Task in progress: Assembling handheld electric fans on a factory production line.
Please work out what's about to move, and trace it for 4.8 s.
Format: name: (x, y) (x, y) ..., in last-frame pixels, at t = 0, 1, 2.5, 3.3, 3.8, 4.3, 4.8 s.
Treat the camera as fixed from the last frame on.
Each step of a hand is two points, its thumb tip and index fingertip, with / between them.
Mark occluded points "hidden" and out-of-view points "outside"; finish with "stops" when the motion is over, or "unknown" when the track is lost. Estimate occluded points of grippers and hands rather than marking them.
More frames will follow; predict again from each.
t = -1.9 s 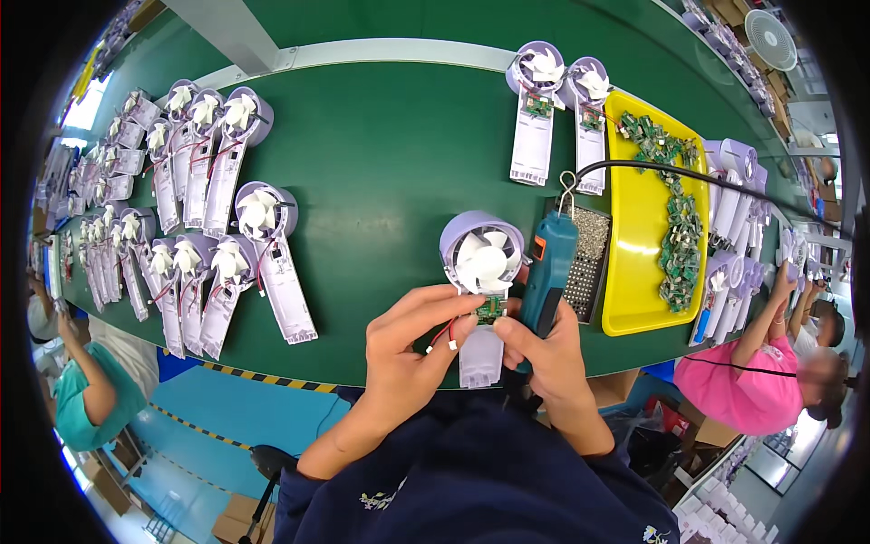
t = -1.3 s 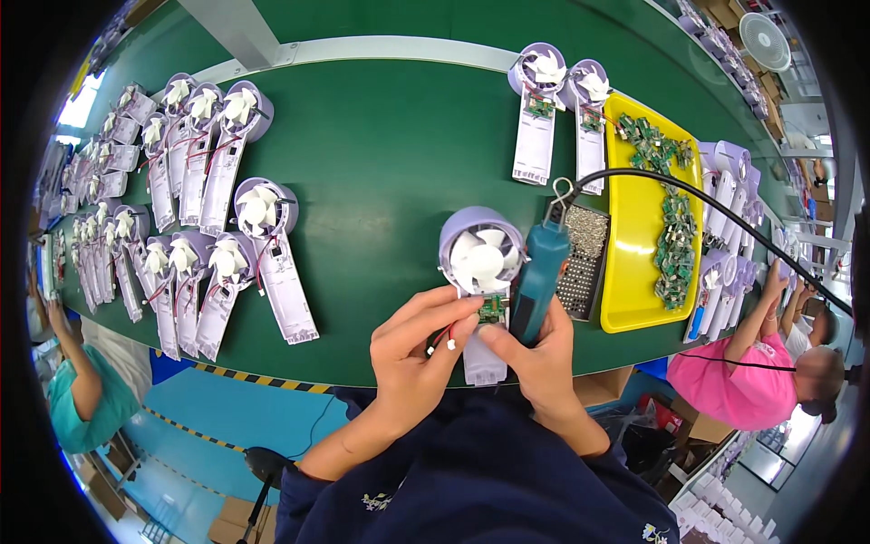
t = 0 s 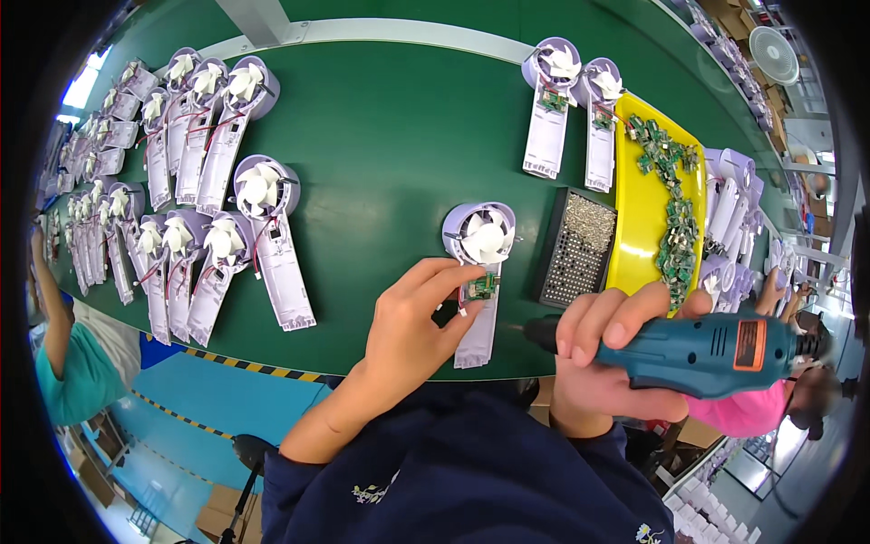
teal electric screwdriver: (680, 354) (637, 398) (633, 400) (618, 413) (614, 422) (571, 291) (571, 280)
lavender handheld fan housing: (478, 269) (484, 273) (481, 277) (483, 279) (484, 278) (496, 274) (500, 279)
small green circuit board: (481, 287) (486, 290) (481, 292) (479, 293) (480, 292) (496, 301) (504, 307)
left hand: (475, 305)/(480, 270) (478, 307)/(479, 277) (464, 306)/(477, 277) (463, 310)/(481, 278) (465, 308)/(480, 275) (479, 318)/(489, 278) (486, 326)/(493, 289)
right hand: (678, 439)/(706, 277) (614, 477)/(721, 359) (611, 478)/(721, 355) (588, 498)/(721, 378) (584, 497)/(716, 391) (516, 323)/(541, 267) (516, 319)/(528, 273)

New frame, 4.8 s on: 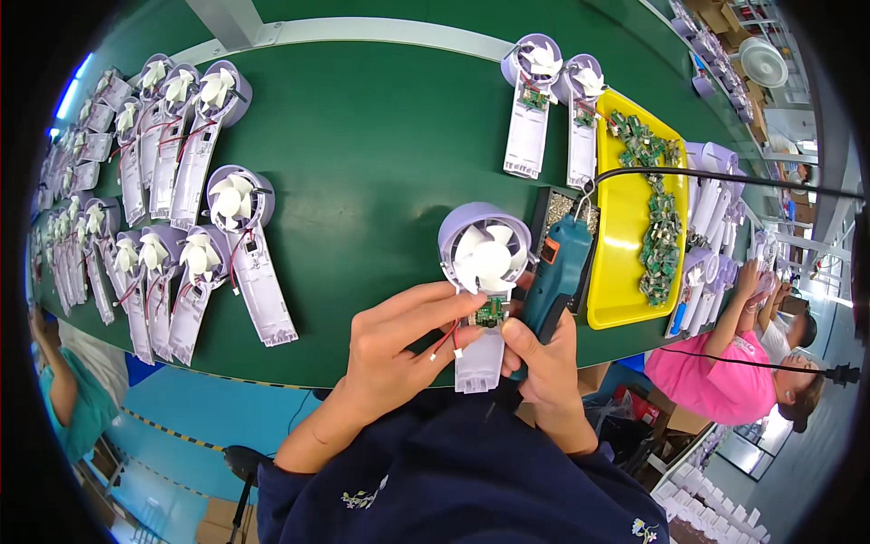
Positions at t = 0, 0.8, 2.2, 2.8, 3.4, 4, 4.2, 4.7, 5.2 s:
teal electric screwdriver: (555, 282) (655, 390) hidden (646, 398) stops
lavender handheld fan housing: (483, 284) (469, 270) stops
small green circuit board: (488, 313) (471, 286) stops
left hand: (471, 333)/(476, 296) (463, 305)/(469, 272) (466, 302)/(468, 272) (441, 303)/(460, 285) (440, 303)/(465, 275) (444, 304)/(466, 270) (448, 304)/(465, 273) (452, 289)/(439, 243) (450, 291)/(436, 238)
right hand: (500, 325)/(510, 276) (647, 466)/(738, 342) unknown

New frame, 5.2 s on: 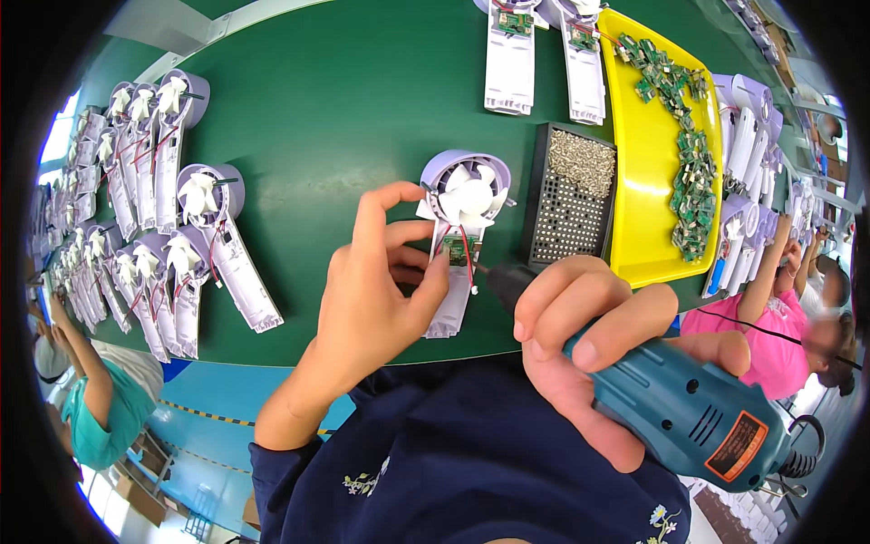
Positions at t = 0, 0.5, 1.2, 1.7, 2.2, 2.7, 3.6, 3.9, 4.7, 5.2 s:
teal electric screwdriver: (663, 398) (662, 399) (658, 406) (655, 408) (651, 404) (632, 409) (635, 407) stops
left hand: (440, 255)/(416, 197) (442, 251)/(426, 203) (438, 237)/(423, 216) (449, 256)/(457, 233) (450, 264)/(454, 233) (445, 262)/(454, 232) (448, 240)/(428, 210) (445, 242)/(426, 220) (442, 241)/(441, 225) (447, 261)/(458, 237)
right hand: (613, 486)/(772, 342) (618, 485)/(772, 340) (611, 484)/(766, 358) (604, 489)/(764, 365) (606, 494)/(767, 361) (597, 505)/(762, 394) (618, 508)/(733, 438) (627, 506)/(751, 396) (602, 506)/(740, 407) (605, 503)/(746, 396)

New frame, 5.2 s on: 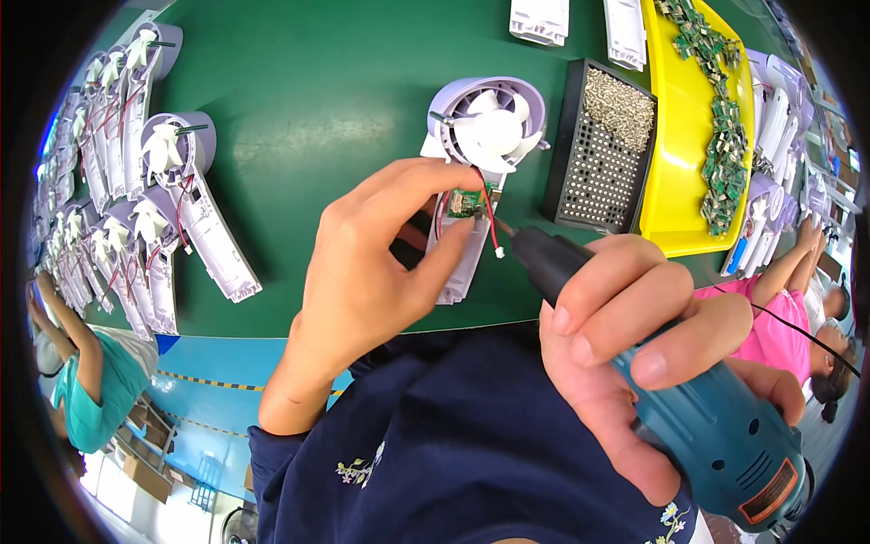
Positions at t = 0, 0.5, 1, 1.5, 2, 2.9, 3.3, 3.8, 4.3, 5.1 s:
teal electric screwdriver: (691, 405) (689, 408) (687, 409) (686, 407) (687, 406) (676, 419) (695, 394) (600, 210) (572, 188) (713, 288)
small green circuit board: (469, 203) (473, 202) (475, 200) (476, 203) (475, 201) (474, 203) (478, 199) (493, 220) (479, 214) (480, 204)
left hand: (457, 213)/(472, 184) (446, 225)/(469, 182) (452, 215)/(470, 177) (450, 219)/(468, 181) (450, 216)/(468, 181) (453, 219)/(472, 182) (455, 217)/(477, 180) (473, 246)/(471, 196) (464, 237)/(444, 188) (459, 228)/(475, 191)
right hand: (636, 514)/(805, 413) (631, 518)/(803, 419) (629, 523)/(810, 425) (635, 512)/(807, 418) (634, 513)/(806, 422) (622, 522)/(798, 445) (661, 507)/(819, 399) (514, 257)/(568, 166) (502, 238)/(525, 166) (700, 343)/(732, 207)

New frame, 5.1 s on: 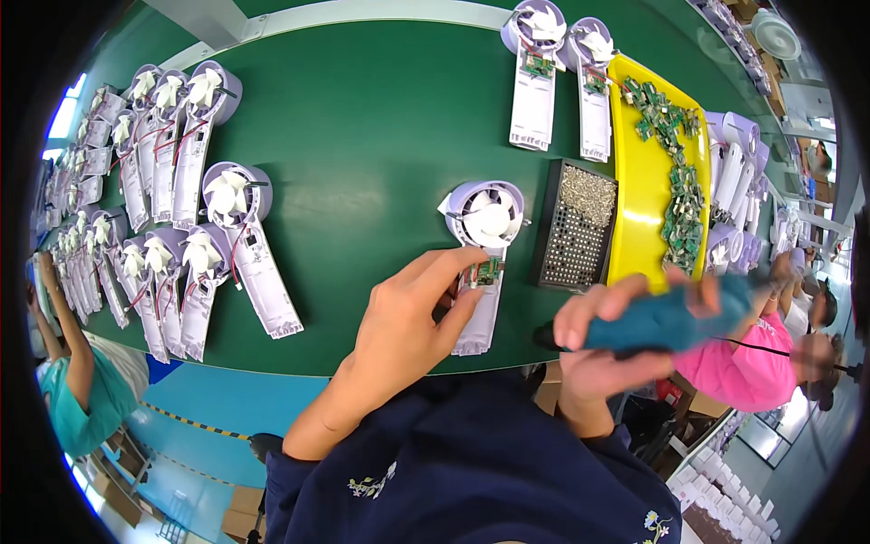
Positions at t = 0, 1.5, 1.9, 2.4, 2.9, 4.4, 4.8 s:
teal electric screwdriver: (659, 320) (643, 410) (651, 404) (661, 398) (655, 403) (645, 408) (645, 409)
right hand: (651, 358)/(673, 259) (602, 490)/(739, 380) (616, 487)/(747, 360) (622, 480)/(749, 350) (617, 486)/(748, 357) (615, 493)/(738, 371) unknown

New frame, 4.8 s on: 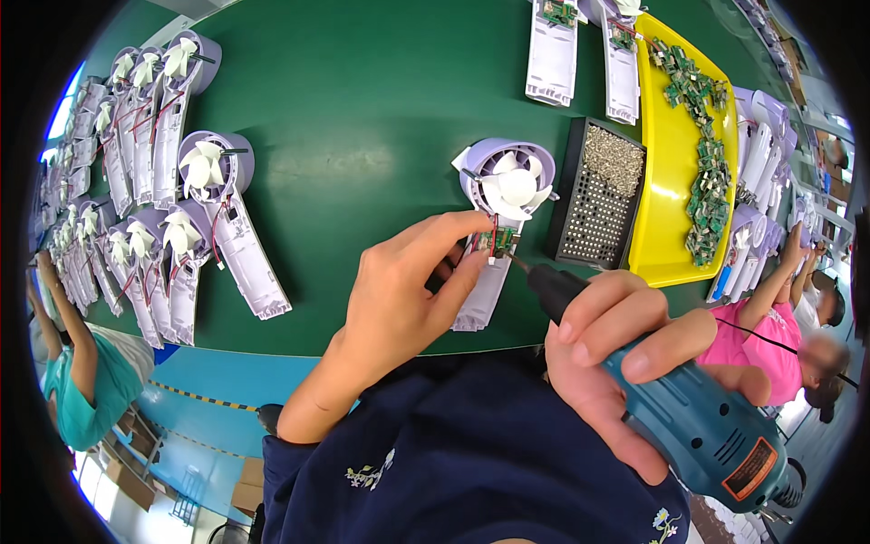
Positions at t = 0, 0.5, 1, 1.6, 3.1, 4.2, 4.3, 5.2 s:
teal electric screwdriver: (669, 420) (668, 422) (664, 422) (674, 416) (677, 401) (578, 249) (574, 247) (661, 421)
lavender handheld fan housing: (499, 222) (500, 223) (494, 220) (494, 219) (495, 220) (488, 241) (482, 242) (482, 224)
small green circuit board: (498, 241) (499, 242) (494, 240) (494, 239) (493, 239) (493, 263) (486, 261) (485, 243)
left hand: (479, 254)/(485, 222) (477, 255)/(484, 223) (468, 256)/(485, 220) (480, 253)/(482, 222) (478, 253)/(482, 222) (472, 279)/(476, 245) (469, 285)/(469, 244) (471, 262)/(479, 228)

